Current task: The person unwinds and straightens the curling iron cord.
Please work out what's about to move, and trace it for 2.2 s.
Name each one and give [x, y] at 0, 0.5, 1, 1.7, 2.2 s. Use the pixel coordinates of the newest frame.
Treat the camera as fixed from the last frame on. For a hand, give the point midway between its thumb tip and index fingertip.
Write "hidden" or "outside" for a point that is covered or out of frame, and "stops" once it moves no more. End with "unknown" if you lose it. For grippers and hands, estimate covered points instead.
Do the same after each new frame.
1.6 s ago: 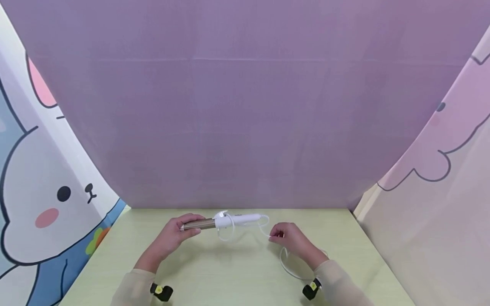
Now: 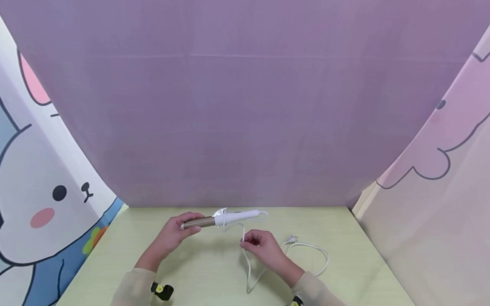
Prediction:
white curling iron power cord: [249, 267] [254, 270] [262, 250] [282, 233] [281, 246]
right hand: [240, 246] [240, 253] [250, 228] [270, 210] [266, 227]

